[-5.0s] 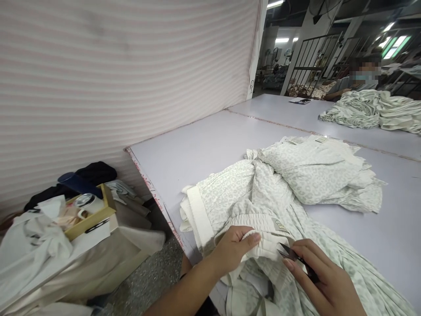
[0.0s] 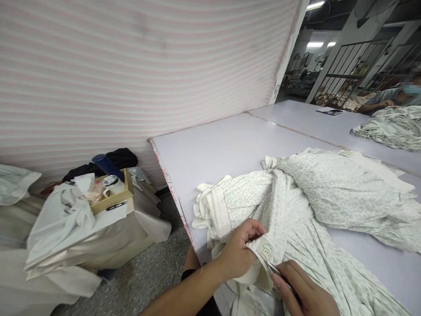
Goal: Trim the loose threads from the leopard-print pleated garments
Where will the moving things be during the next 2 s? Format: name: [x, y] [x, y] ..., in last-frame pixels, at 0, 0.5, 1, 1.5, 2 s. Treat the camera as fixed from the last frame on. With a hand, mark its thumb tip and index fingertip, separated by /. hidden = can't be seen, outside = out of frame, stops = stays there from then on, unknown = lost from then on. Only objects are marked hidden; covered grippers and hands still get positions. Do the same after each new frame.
black thread snips: hidden hidden [284, 277] [308, 249] [280, 261]
left hand: [274, 249]/[266, 238] [270, 237]/[259, 232] [278, 247]/[265, 234] [269, 223]/[267, 241] [272, 225]/[263, 241]

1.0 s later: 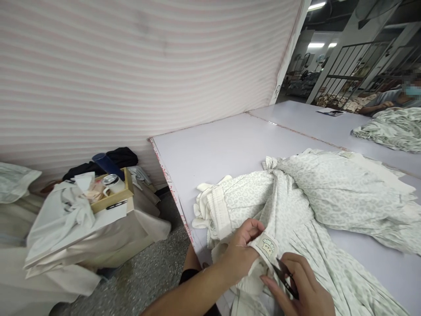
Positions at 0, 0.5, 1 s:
black thread snips: [284, 277] [308, 249] [280, 261]
left hand: [279, 247]/[265, 234] [269, 223]/[267, 241] [272, 225]/[263, 241]
right hand: [270, 271]/[275, 263] [293, 245]/[298, 245] [276, 263]/[274, 262]

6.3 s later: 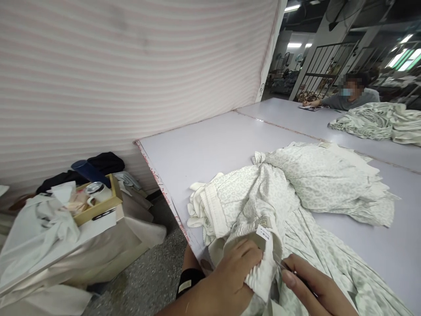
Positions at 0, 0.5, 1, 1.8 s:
black thread snips: hidden [276, 265] [331, 262] [306, 268]
leopard-print pleated garment: [266, 237] [267, 236] [280, 245] [272, 243]
left hand: [256, 281]/[256, 277] [245, 291]/[258, 280] [271, 248]/[276, 254] [270, 247]/[269, 245]

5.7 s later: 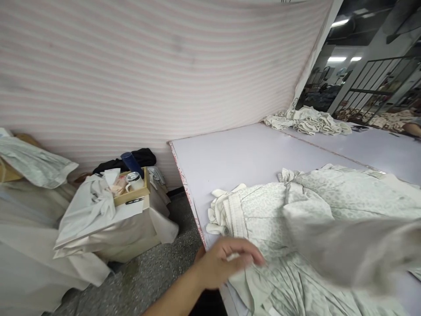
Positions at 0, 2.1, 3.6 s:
black thread snips: hidden [324, 288] [340, 257]
leopard-print pleated garment: [289, 281] [313, 265] [310, 271]
left hand: [252, 249]/[260, 258] [286, 265]/[305, 260] [282, 270]/[302, 263]

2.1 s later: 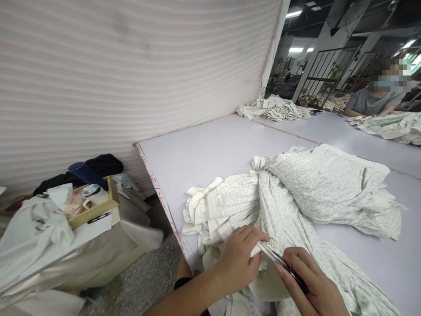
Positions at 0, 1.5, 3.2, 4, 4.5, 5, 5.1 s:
black thread snips: [284, 266] [297, 233] [278, 283] [278, 283] [282, 279] [288, 280] [283, 278]
leopard-print pleated garment: [276, 246] [275, 252] [271, 242] [269, 245] [270, 245] [267, 248] [267, 247]
left hand: [254, 253]/[269, 243] [252, 258]/[268, 246] [256, 264]/[259, 257] [260, 266]/[262, 257] [260, 265]/[265, 254] [268, 253]/[258, 243] [269, 252]/[258, 244]
right hand: [276, 265]/[274, 269] [284, 225]/[282, 228] [264, 282]/[265, 282] [269, 284]/[267, 285] [272, 276]/[273, 270] [276, 277]/[276, 281] [273, 277]/[273, 279]

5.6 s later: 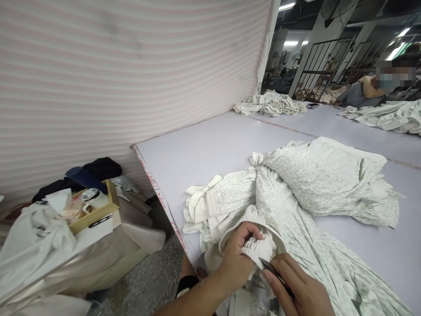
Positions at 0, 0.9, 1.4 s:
black thread snips: [275, 273] [290, 268] [282, 267]
right hand: [266, 277]/[265, 279] [276, 260]/[274, 267] [273, 270]/[273, 274]

